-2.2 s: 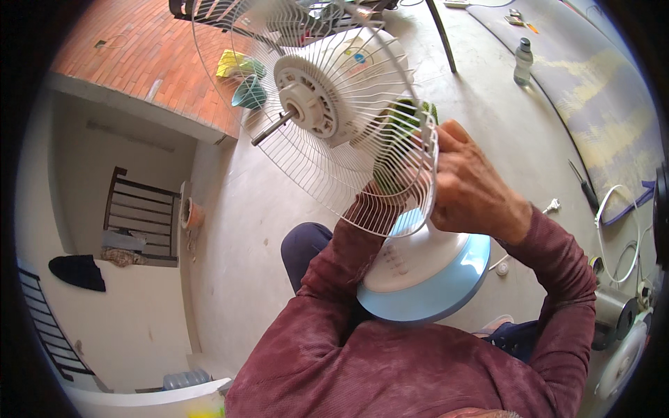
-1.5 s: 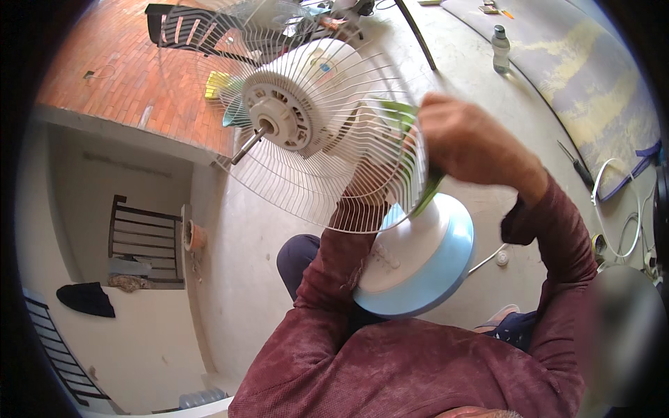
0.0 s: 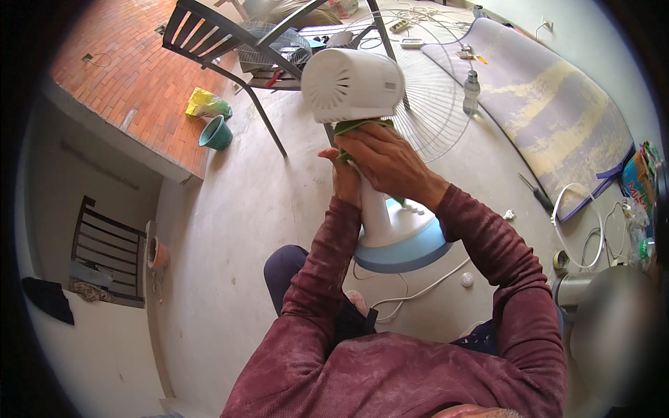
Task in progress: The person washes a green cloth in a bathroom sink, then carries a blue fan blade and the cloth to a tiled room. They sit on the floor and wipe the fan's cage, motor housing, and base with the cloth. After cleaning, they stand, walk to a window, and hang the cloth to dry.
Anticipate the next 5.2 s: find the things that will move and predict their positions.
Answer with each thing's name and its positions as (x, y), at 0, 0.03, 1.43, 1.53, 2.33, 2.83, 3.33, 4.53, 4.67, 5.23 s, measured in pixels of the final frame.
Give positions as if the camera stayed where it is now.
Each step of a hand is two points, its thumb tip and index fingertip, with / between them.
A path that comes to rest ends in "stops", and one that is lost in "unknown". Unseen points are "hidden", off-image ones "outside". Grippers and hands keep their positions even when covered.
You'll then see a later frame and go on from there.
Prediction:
white table fan with blue base: (368, 152) (370, 151) (370, 146) (378, 140) (403, 151) (414, 174) (426, 159) (444, 180) (455, 186) (415, 165)
green cloth: (363, 131) (369, 131) (478, 209) (455, 183) (405, 109) (488, 105) (482, 226) (412, 143) (429, 128) (540, 152)
left hand: (324, 151)/(356, 134) (321, 153)/(362, 139) (301, 159)/(381, 143) (306, 151)/(386, 136) (376, 146)/(405, 149) (426, 187)/(419, 182) (436, 176)/(419, 162) (441, 201)/(434, 176) (447, 206)/(443, 177) (419, 185)/(416, 168)
right hand: (361, 157)/(347, 140) (362, 158)/(348, 140) (456, 190)/(448, 182) (437, 166)/(432, 147) (409, 134)/(406, 123) (459, 102)/(452, 78) (493, 211)/(494, 209) (442, 134)/(433, 136) (454, 125)/(437, 124) (550, 126)/(554, 130)

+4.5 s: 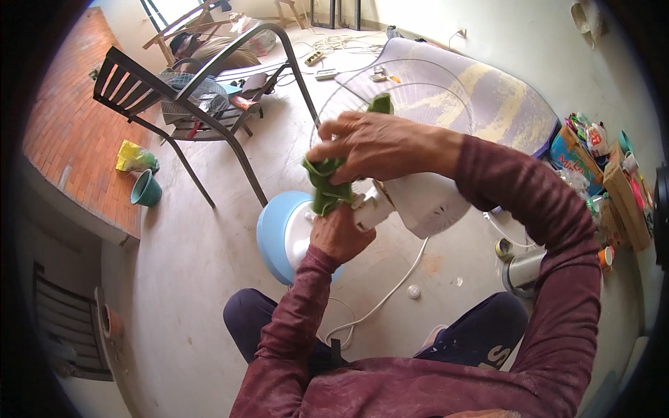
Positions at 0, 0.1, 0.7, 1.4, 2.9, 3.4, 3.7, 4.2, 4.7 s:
white table fan with blue base: (368, 207) (380, 210) (337, 198) (336, 185) (345, 184) (355, 182) (355, 174) (361, 157) (380, 161)
green cloth: (329, 180) (344, 162) (460, 159) (394, 177) (358, 188) (375, 178) (363, 193) (368, 190) (483, 220)
left hand: (369, 227)/(357, 204) (375, 230)/(366, 204) (344, 217)/(338, 201) (324, 174)/(343, 187) (284, 196)/(354, 166) (305, 202)/(361, 161) (285, 184)/(367, 155) (297, 162)/(378, 149) (405, 170)/(376, 151)
right hand: (358, 166)/(349, 170) (368, 154)/(351, 157) (468, 132)/(472, 135) (414, 150)/(418, 146) (375, 212)/(367, 208) (384, 177)/(376, 163) (375, 223)/(367, 219) (390, 225)/(373, 206) (489, 237)/(479, 230)

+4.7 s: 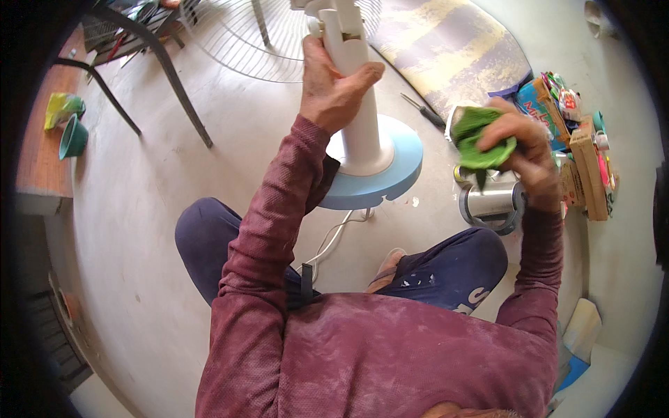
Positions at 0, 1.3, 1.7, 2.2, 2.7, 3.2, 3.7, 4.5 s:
white table fan with blue base: (348, 52) outside hidden hidden hidden hidden hidden (628, 338)
green cloth: (481, 139) (391, 71) (409, 232) hidden hidden hidden hidden hidden
left hand: (380, 66)/(343, 40) outside unknown
right hand: (484, 161)/(477, 150) (353, 81)/(352, 66) (414, 185)/(387, 170) unknown

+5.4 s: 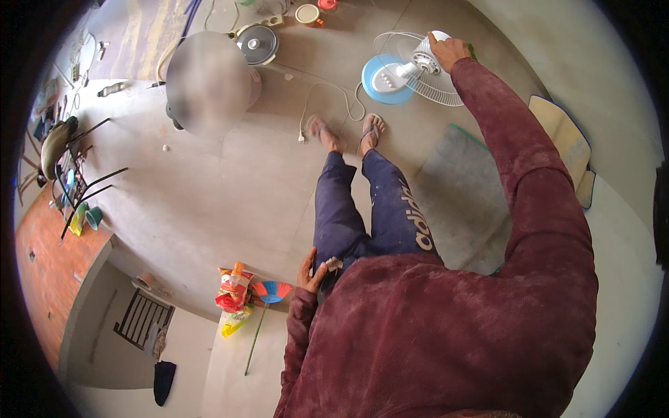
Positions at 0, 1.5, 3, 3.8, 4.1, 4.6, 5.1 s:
white table fan with blue base: (411, 71) (414, 55) stops
green cloth: (471, 51) (196, 263) (157, 227) (100, 222) (83, 258) (74, 288) (79, 281)
small white round fan cap: (165, 147) (165, 147) (170, 145) (95, 220) (70, 256) (67, 288) (71, 280)
left hand: (323, 265)/(316, 249) (231, 268)/(202, 256) (151, 247)/(159, 237) (102, 235)/(106, 226) (86, 268)/(86, 257) (74, 289)/(72, 284) (79, 284)/(76, 278)
right hand: (440, 49)/(431, 33) (201, 257)/(179, 255) (174, 143)/(172, 141) (98, 221)/(97, 215) (72, 255)/(67, 251) (70, 288)/(64, 291) (74, 283)/(66, 278)

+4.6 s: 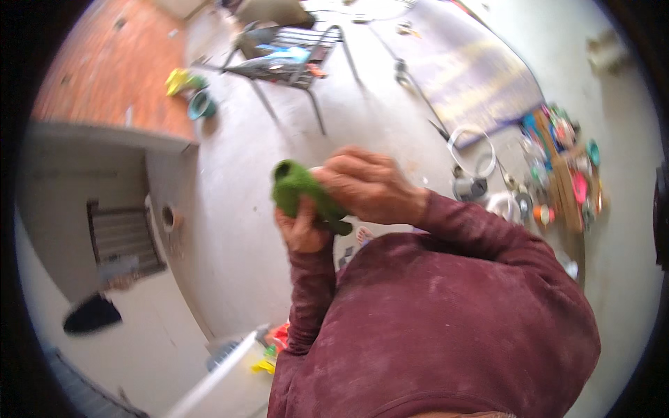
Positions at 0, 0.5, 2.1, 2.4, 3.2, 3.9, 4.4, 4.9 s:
green cloth: (303, 191) (315, 195) (328, 230) (329, 204) (334, 124) (375, 37) (318, 102) (302, 102)
small white round fan cap: (319, 175) (331, 178) (347, 209) (343, 174) (328, 105) (336, 84) (348, 99) (303, 135)
left hand: (309, 194)/(303, 179) (309, 197)/(305, 180) (341, 228)/(331, 218) (337, 201)/(327, 191) (331, 106)/(335, 104) (353, 82)/(338, 81) (349, 94)/(334, 83) (323, 117)/(321, 107)
right hand: (336, 190)/(321, 174) (343, 196)/(339, 167) (347, 229)/(339, 205) (345, 190)/(340, 178) (337, 102)/(318, 80) (391, 28)/(381, 28) (330, 80)/(332, 82) (308, 109)/(310, 100)

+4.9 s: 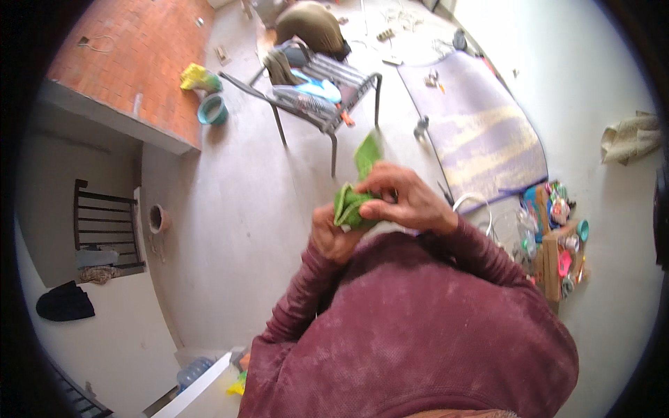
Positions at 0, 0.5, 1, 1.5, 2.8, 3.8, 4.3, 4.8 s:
green cloth: (358, 196) (359, 186) (335, 190) (282, 174) (143, 126) (185, 85) (333, 183) (414, 100)
small white round fan cap: (346, 225) (312, 212) (283, 202) (259, 193) (150, 150) (172, 73) (248, 72) hidden
left hand: (374, 216)/(372, 202) (352, 206)/(367, 199) (332, 198)/(333, 188) (249, 204)/(258, 194) (144, 150)/(152, 145) (169, 68)/(176, 75) (245, 78)/(265, 69) (357, 65)/(375, 55)
right hand: (365, 212)/(364, 193) (367, 195)/(369, 191) (339, 182)/(341, 181) (281, 139)/(276, 150) (138, 120)/(140, 129) (174, 97)/(196, 83) (331, 184)/(347, 179) (433, 123)/(425, 112)

